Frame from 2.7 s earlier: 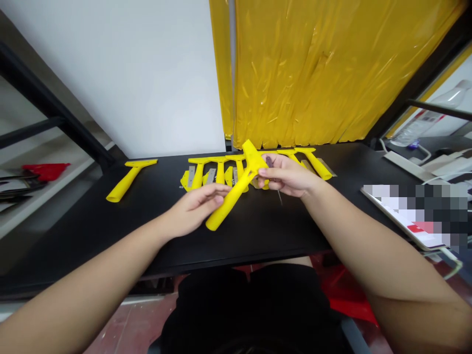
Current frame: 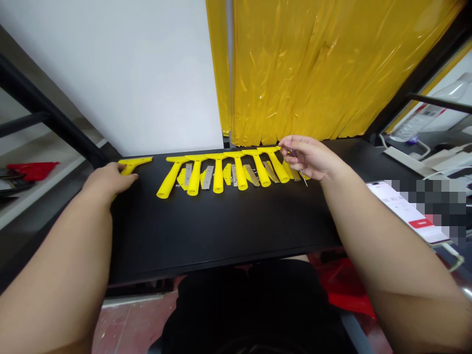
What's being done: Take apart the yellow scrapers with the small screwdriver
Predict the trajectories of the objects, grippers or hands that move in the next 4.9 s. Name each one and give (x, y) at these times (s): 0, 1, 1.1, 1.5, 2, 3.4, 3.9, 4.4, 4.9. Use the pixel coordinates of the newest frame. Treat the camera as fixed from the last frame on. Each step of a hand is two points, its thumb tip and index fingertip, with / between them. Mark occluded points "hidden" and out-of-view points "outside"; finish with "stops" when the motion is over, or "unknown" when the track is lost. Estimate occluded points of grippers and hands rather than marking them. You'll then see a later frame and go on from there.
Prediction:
yellow scraper handle: (127, 171) (243, 216) stops
small screwdriver: (298, 165) (272, 169) (267, 173) (264, 173) (263, 176) (258, 186) (264, 182) (261, 181) (257, 183)
left hand: (138, 177)/(126, 168) (228, 221)/(239, 217) (229, 221)/(238, 216) (232, 222)/(238, 217) stops
right hand: (281, 146)/(282, 146) (276, 139)/(276, 153) (267, 149)/(269, 161) (264, 153)/(266, 165) (262, 155)/(265, 166) (256, 175)/(251, 182) (260, 158)/(261, 179) (258, 160)/(259, 177) (257, 165)/(258, 172)

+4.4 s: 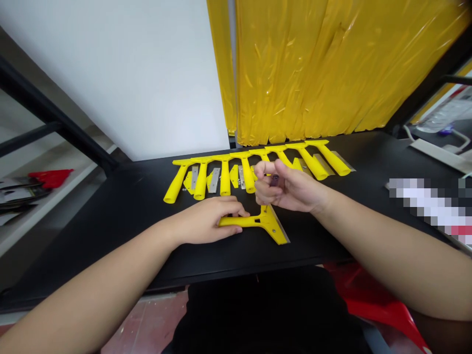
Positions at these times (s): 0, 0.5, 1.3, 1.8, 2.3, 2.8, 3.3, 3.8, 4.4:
small screwdriver: (272, 186) (268, 188) (265, 188) (267, 186) (267, 191) (271, 182) (294, 199) (292, 209) (290, 214)
right hand: (269, 163)/(270, 181) (267, 168)/(268, 176) (267, 169)/(266, 180) (268, 167)/(265, 178) (269, 166)/(271, 183) (268, 159)/(269, 182) (307, 174)/(300, 188) (302, 192)/(299, 203) (300, 200)/(302, 208)

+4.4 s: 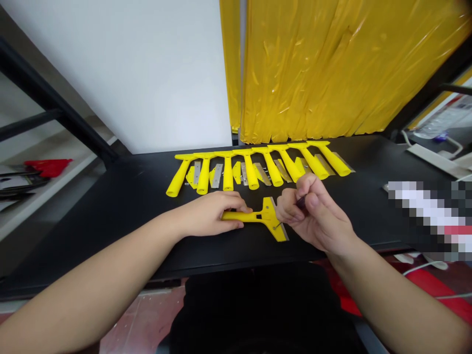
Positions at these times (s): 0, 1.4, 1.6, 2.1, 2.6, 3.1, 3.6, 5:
small screwdriver: (296, 207) (298, 221) (302, 212) (286, 205) (289, 205) (286, 202) (293, 201) (284, 203)
right hand: (306, 193)/(307, 203) (309, 217)/(292, 225) (312, 198)/(297, 209) (283, 189)/(292, 218) (296, 191)/(297, 212) (287, 175)/(293, 207) (292, 179)/(291, 209) (290, 184)/(289, 204)

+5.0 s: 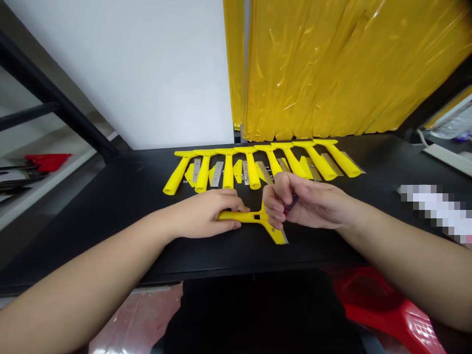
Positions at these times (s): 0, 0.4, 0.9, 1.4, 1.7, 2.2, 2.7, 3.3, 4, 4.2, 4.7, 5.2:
yellow scraper handle: (251, 217) (250, 217) (251, 217) (250, 216) (251, 212) (249, 209) (249, 214) (249, 212) (249, 205) (249, 204) stops
small screwdriver: (288, 206) (291, 202) (290, 203) (298, 189) (303, 167) (290, 188) (285, 201) (284, 198) (288, 196) (288, 193) (291, 189) (293, 190)
metal scraper blade: (285, 236) (285, 235) (285, 236) (280, 225) (286, 216) (280, 216) (276, 215) (275, 214) (281, 217) stops
left hand: (239, 226)/(244, 219) (240, 225)/(246, 218) (239, 225)/(243, 220) (238, 224)/(249, 214) (239, 219)/(250, 211) (238, 215)/(247, 207) (238, 221)/(247, 212) (238, 219)/(246, 210) (237, 212)/(245, 205) (238, 211)/(247, 204) stops
right hand: (296, 184)/(294, 207) (304, 186)/(293, 200) (304, 191)/(291, 203) (329, 141)/(302, 188) (327, 152)/(300, 172) (282, 225)/(282, 202) (285, 239)/(268, 205) (283, 236)/(264, 199) (285, 231)/(263, 196) (285, 226)/(264, 194) (281, 211)/(267, 188) (281, 208)/(269, 187)

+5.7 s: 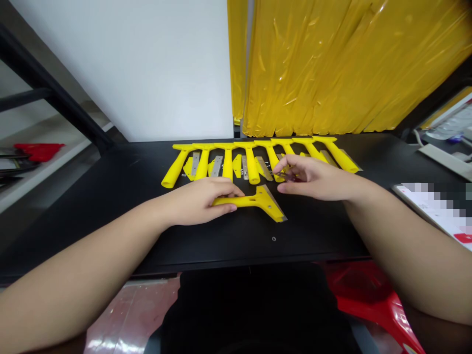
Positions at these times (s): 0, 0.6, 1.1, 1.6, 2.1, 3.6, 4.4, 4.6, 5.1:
yellow scraper handle: (247, 202) (248, 205) (248, 205) (248, 205) (248, 203) (247, 196) (243, 208) (242, 210) (238, 207)
small screwdriver: (288, 172) (278, 165) (275, 169) (274, 168) (275, 166) (287, 153) (278, 181) (279, 181) (281, 187)
right hand: (278, 194)/(273, 176) (280, 156)/(285, 149) (275, 160)/(282, 154) (275, 160)/(283, 154) (273, 155)/(280, 145) (279, 151)/(280, 151) (261, 196)/(257, 191) (263, 198)/(259, 195) (265, 210)/(255, 190)

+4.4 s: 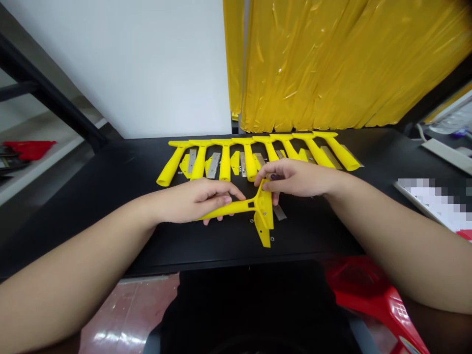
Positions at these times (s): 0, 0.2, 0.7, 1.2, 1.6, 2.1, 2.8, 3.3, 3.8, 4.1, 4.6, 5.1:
yellow scraper handle: (240, 206) (240, 209) (236, 206) (235, 208) (236, 206) (268, 182) (303, 174) (297, 171) stops
metal scraper blade: (280, 211) (280, 211) (280, 211) (280, 211) (280, 211) (280, 211) (282, 214) (229, 232) (142, 214) (147, 185) (154, 173) (154, 168)
yellow clamp plate: (263, 229) (263, 229) (263, 229) (263, 229) (263, 229) (263, 229) hidden hidden hidden (127, 205) (145, 180) (144, 170)
left hand: (235, 202)/(244, 202) (235, 205)/(245, 205) (236, 199)/(243, 201) (238, 200)/(244, 204) (238, 199)/(245, 201) (244, 185)/(250, 185) (283, 224)/(281, 197) (222, 238)/(236, 211) (137, 226)/(150, 198) (145, 191)/(152, 171) (160, 163)/(162, 147) (140, 204)/(137, 189)
right hand: (260, 194)/(255, 189) (262, 196)/(257, 193) (263, 209)/(253, 187) (264, 214)/(253, 190) (259, 204)/(254, 187) (291, 152)/(281, 142) (323, 132)/(309, 124) (321, 133)/(307, 126) (320, 134)/(305, 127) (318, 135)/(305, 128) (319, 134)/(306, 127) (322, 133)/(307, 126)

